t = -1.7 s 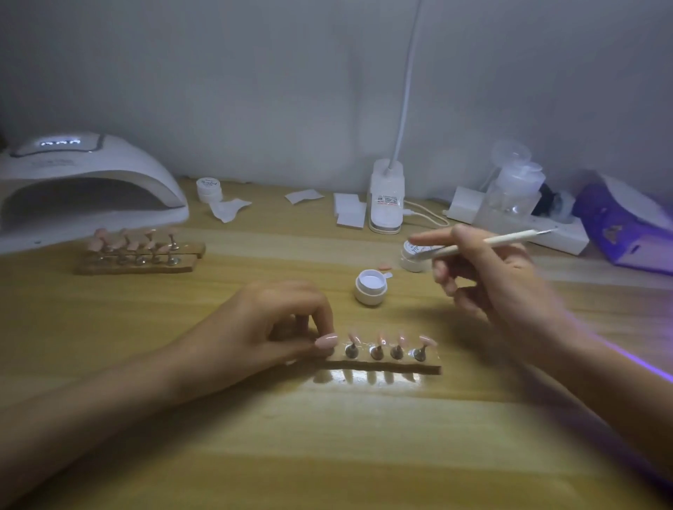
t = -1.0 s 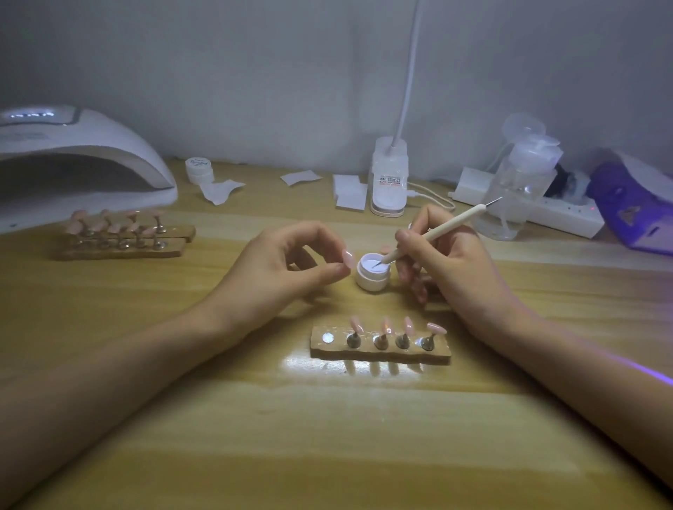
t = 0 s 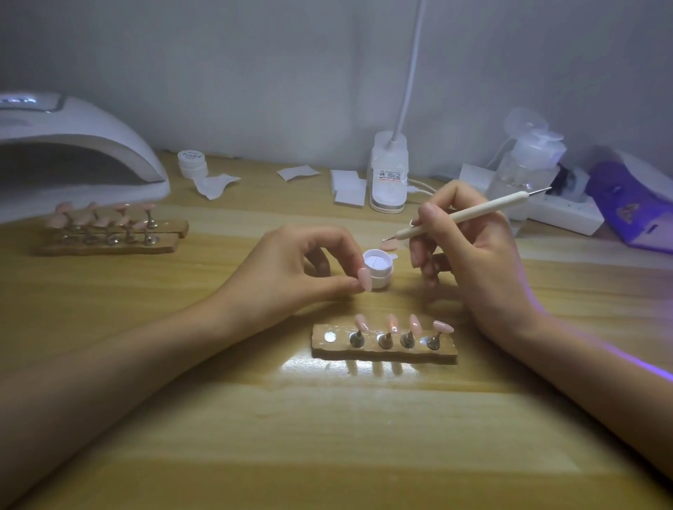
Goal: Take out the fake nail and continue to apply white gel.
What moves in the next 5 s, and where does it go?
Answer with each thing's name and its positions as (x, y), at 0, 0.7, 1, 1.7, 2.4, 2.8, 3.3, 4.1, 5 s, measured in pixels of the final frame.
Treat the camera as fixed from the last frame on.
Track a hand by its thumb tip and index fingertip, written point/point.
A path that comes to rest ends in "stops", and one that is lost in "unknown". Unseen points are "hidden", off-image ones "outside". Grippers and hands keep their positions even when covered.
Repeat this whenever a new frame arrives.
white dotting tool: (466, 215) (462, 209) (449, 237) (436, 241) (435, 241) (436, 241) (448, 238) (437, 245) (436, 244)
right hand: (419, 201)/(429, 227) (406, 207)/(430, 226) (390, 239)/(414, 256) (378, 246)/(401, 261) (377, 247)/(397, 261) (379, 247)/(399, 260) (387, 238)/(408, 253) (375, 255)/(398, 267) (376, 255)/(397, 266)

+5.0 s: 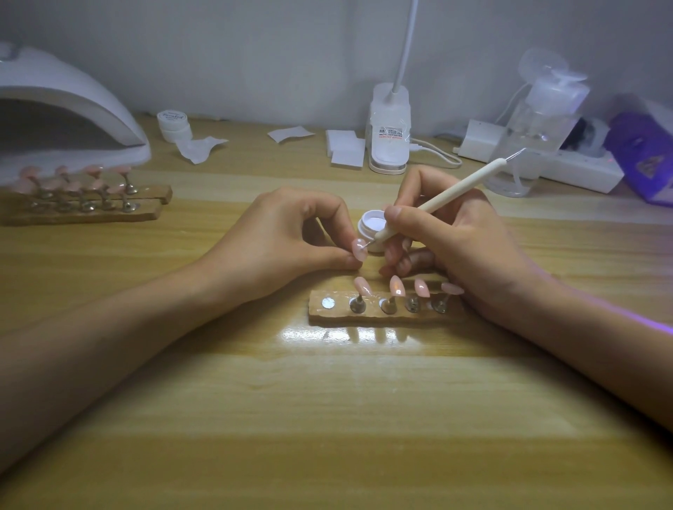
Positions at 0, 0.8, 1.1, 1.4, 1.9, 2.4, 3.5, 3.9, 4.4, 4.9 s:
white dotting tool: (444, 198) (477, 168) (449, 181) (446, 182) (480, 162) (475, 162) (445, 201) (443, 204) (445, 202) (460, 193)
pink fake nail on metal peg: (360, 250) (357, 249) (357, 250) (361, 258) (366, 279) (369, 280) (355, 249) stops
wooden nail holder with pink nails: (386, 308) (386, 308) (386, 308) (386, 308) (387, 315) (387, 323) stops
left hand: (365, 264)/(358, 255) (365, 264)/(358, 254) (365, 264)/(358, 255) (369, 273)/(361, 264) (375, 290)/(360, 284) (382, 283)/(363, 283) (364, 263)/(354, 254) stops
right hand: (377, 213)/(401, 223) (413, 170)/(435, 185) (400, 180)/(423, 199) (399, 183)/(421, 200) (437, 149)/(448, 172) (434, 151)/(445, 173) (392, 207)/(412, 221) (389, 209)/(409, 223) (395, 206)/(413, 222) (406, 192)/(423, 209)

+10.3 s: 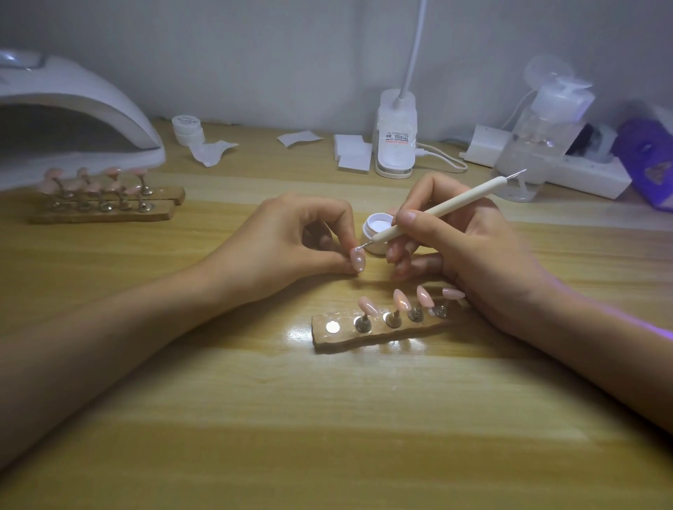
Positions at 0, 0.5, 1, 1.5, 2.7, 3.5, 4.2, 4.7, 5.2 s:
white dotting tool: (442, 209) (441, 209) (451, 203) (462, 191) (463, 189) (453, 190) (467, 183) (487, 172) (484, 173)
pink fake nail on metal peg: (357, 260) (357, 261) (357, 260) (349, 225) (331, 297) (315, 293) stops
pink fake nail on metal peg: (368, 308) (368, 308) (368, 308) (368, 308) (368, 308) (366, 311) (351, 298) (352, 308) (349, 212)
wooden nail holder with pink nails: (391, 322) (391, 322) (391, 322) (391, 322) (389, 324) (392, 324) (376, 314) stops
left hand: (365, 272)/(353, 264) (370, 275)/(354, 265) (365, 272)/(355, 264) (361, 248)/(349, 237) (338, 314)/(332, 306) (367, 315)/(367, 315) (348, 307)/(348, 306) (349, 310)/(348, 315) (366, 215)/(357, 214)
right hand: (390, 214)/(408, 227) (390, 216)/(407, 228) (400, 203)/(418, 218) (423, 184)/(435, 201) (423, 180)/(440, 200) (402, 192)/(424, 210) (414, 182)/(432, 200) (435, 165)/(445, 182) (439, 164)/(445, 184)

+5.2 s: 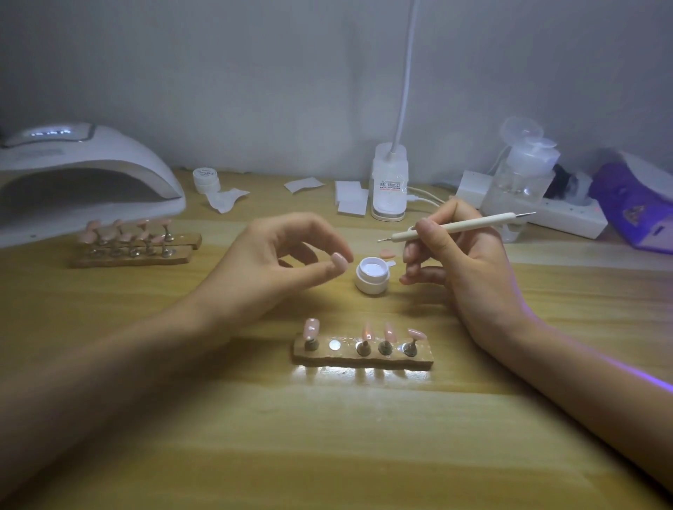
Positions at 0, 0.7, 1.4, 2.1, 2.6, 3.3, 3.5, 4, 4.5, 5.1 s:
white dotting tool: (456, 227) (426, 249) (419, 254) (419, 253) (422, 252) stops
pink fake nail on metal peg: (340, 262) (350, 290) stops
left hand: (354, 265)/(347, 263) (351, 302)/(350, 296) stops
right hand: (417, 219)/(425, 235) (385, 251)/(397, 263) (377, 258)/(391, 269) (375, 258)/(389, 270) (382, 254)/(393, 267) (375, 262)/(390, 273) (373, 265)/(389, 274) (373, 266)/(389, 275) (373, 265)/(389, 274) (381, 260)/(395, 274)

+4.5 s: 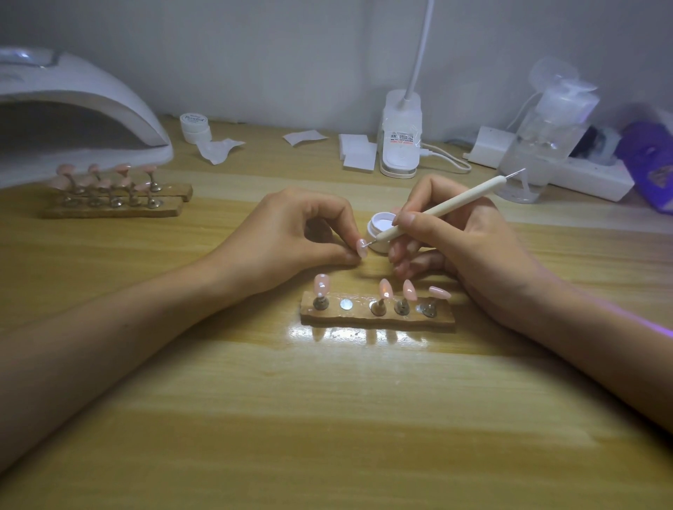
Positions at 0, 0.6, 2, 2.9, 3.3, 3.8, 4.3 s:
white dotting tool: (444, 207) (453, 204) (453, 204) (458, 192) (495, 177) (493, 175) (482, 181)
right hand: (389, 218)/(408, 227) (400, 210)/(418, 225) (405, 205)/(423, 217) (408, 196)/(429, 208) (438, 167)/(453, 182) (439, 164)/(454, 181) (430, 174)/(446, 190)

